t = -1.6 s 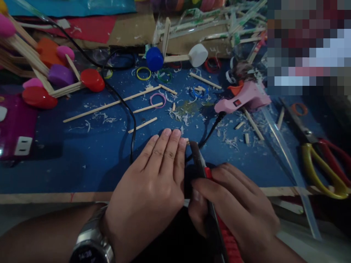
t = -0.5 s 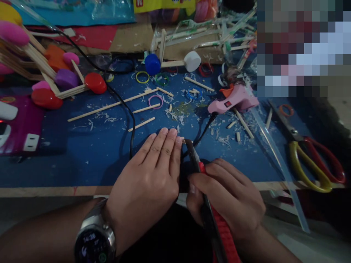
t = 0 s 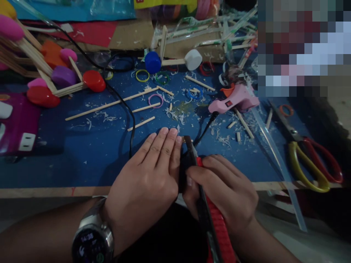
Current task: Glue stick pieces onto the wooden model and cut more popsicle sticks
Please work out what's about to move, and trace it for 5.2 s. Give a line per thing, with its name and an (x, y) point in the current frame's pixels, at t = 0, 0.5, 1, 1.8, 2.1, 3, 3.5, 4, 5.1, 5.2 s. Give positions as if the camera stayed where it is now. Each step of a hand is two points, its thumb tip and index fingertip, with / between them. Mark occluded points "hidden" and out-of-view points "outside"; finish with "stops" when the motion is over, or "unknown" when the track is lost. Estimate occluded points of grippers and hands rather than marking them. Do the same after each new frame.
red and black utility knife: (208, 205) (221, 217) (251, 231) (258, 207) (240, 201) (272, 218) (294, 231) (275, 199) (251, 195) (251, 196)
short thin wooden stick: (177, 143) (173, 147) (183, 149) (183, 148) (185, 152) (190, 168) (200, 165) (196, 158) (195, 154) (195, 154)
left hand: (175, 167)/(181, 139) (179, 196)/(167, 139) (172, 146)/(172, 141) (176, 152)/(167, 156) (174, 155)/(169, 160) (176, 173)/(182, 170) (188, 171)/(193, 169) (182, 163)/(186, 158) (191, 186)/(195, 157) (192, 186)/(194, 157)
right hand: (192, 174)/(185, 186) (195, 178)/(191, 189) (213, 183)/(208, 190) (224, 180)/(233, 171) (212, 177)/(219, 172) unknown

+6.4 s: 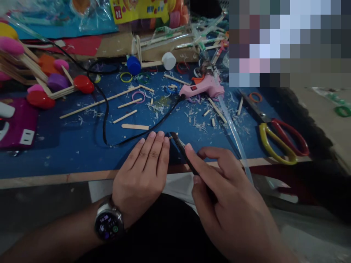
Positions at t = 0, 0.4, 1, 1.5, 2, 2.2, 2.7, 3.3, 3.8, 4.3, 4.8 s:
red and black utility knife: (195, 167) (196, 172) (195, 170) (193, 169) (189, 161) (190, 165) (189, 162) (195, 175) (185, 160) (210, 192) (246, 155)
right hand: (199, 177)/(182, 148) (204, 184)/(185, 154) (200, 181)/(182, 152) (199, 179)/(181, 151) (195, 169)/(176, 145) (198, 175)/(178, 149) (197, 170)/(176, 146) (204, 184)/(181, 158) (196, 169)/(175, 144) (221, 200)/(195, 173) (244, 161)/(228, 133)

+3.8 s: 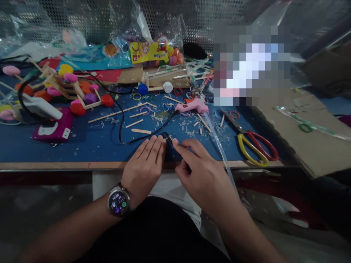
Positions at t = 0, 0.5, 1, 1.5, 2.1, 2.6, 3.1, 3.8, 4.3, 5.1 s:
red and black utility knife: (178, 155) (195, 177) (220, 150) (192, 136) (190, 144) stops
short thin wooden stick: (167, 138) (169, 140) (167, 141) (166, 139) (178, 105) (151, 88) (144, 94) (138, 91) (140, 95) (143, 95)
scissors with yellow and red handles: (244, 134) (244, 134) (244, 134) (244, 134) (244, 134) (241, 132) (233, 129) (171, 102) (167, 109) (173, 111)
left hand: (160, 158)/(165, 141) (160, 157)/(166, 141) (165, 148)/(166, 137) (160, 137)/(159, 141) (169, 108)/(175, 108) (148, 95)/(148, 100) (139, 100)/(143, 104) (134, 94)/(137, 99) (139, 97)/(140, 109) (139, 100)/(145, 108)
right hand: (185, 159)/(171, 142) (202, 182)/(184, 162) (216, 153)/(205, 134) (194, 147)/(181, 134) (236, 127)/(226, 125) (246, 139)/(246, 127) (236, 135)/(237, 115) (169, 110)/(159, 92) (168, 113)/(158, 102) (166, 115)/(159, 107)

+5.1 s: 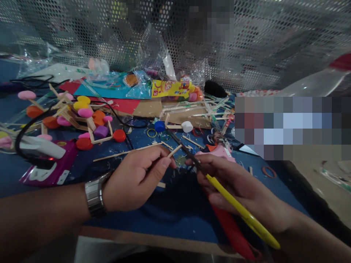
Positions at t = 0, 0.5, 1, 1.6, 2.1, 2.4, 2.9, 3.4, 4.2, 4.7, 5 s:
short thin wooden stick: (173, 152) (174, 153) (176, 154) (177, 158) (176, 160) (176, 159) (175, 159) (181, 166) (194, 175) stops
scissors with yellow and red handles: (210, 178) (209, 180) (229, 180) (214, 191) (210, 193) (209, 191) (208, 190) (210, 196) stops
left hand: (169, 159)/(174, 169) (169, 160)/(173, 170) (169, 160)/(174, 172) (172, 164)/(173, 177) (172, 164)/(175, 176) (171, 164)/(175, 175) (173, 165)/(171, 176) (178, 174)/(179, 189) (180, 179)/(183, 191) (180, 175)/(181, 192) (179, 175)/(181, 193)
right hand: (209, 197)/(189, 163) (208, 193)/(187, 162) (239, 213)/(193, 167) (215, 208)/(185, 182) (213, 209)/(187, 187) (211, 204)/(187, 183) (200, 197)/(196, 198) (199, 201)/(189, 186) (212, 190)/(192, 176) (210, 190)/(194, 179) (212, 191)/(196, 182)

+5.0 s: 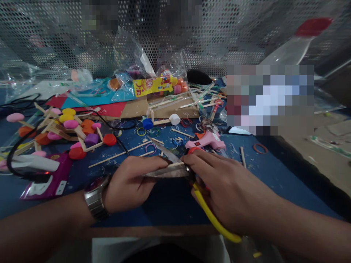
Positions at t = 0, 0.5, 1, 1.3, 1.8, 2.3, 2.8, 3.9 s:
short thin wooden stick: (174, 165) (175, 162) (165, 154) (158, 149) (162, 151) (159, 150) (158, 149) (158, 146)
scissors with yellow and red handles: (194, 183) (193, 180) (189, 173) (195, 165) (194, 173) (197, 168) (198, 167) (191, 166)
left hand: (162, 169)/(165, 184) (162, 167)/(162, 184) (158, 164)/(160, 174) (153, 157)/(161, 167) (157, 159)/(159, 170) (155, 155)/(147, 174) (155, 152)/(158, 165) (153, 152)/(159, 167)
right hand: (197, 177)/(182, 172) (195, 177)/(181, 169) (173, 187)/(176, 153) (177, 180)/(177, 150) (176, 177)/(188, 181) (181, 176)/(176, 177) (186, 178)/(179, 177) (176, 176)/(171, 153)

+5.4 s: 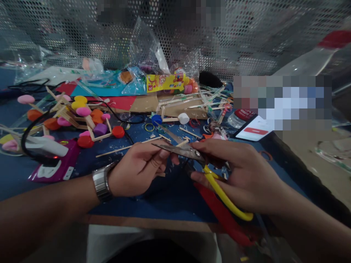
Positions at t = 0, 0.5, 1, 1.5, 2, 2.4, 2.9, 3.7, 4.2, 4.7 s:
short thin wooden stick: (180, 145) (181, 147) (182, 148) (181, 150) (184, 151) (183, 149) (183, 149) (180, 148) (174, 145) (175, 147)
left hand: (172, 149)/(176, 167) (172, 152)/(177, 167) (173, 153)/(172, 170) (170, 153)/(164, 173) (174, 157)/(172, 172) (177, 154)/(177, 168) (177, 156)/(173, 168) (183, 154)/(183, 163) (176, 150)/(177, 159) (181, 151)/(184, 161)
right hand: (190, 173)/(184, 151) (190, 175)/(183, 153) (192, 177)/(185, 156) (194, 171)/(187, 151) (197, 176)/(187, 158) (195, 173)/(184, 157) (192, 172)/(186, 154) (194, 169)/(184, 154) (194, 168)/(186, 157) (196, 166)/(188, 158)

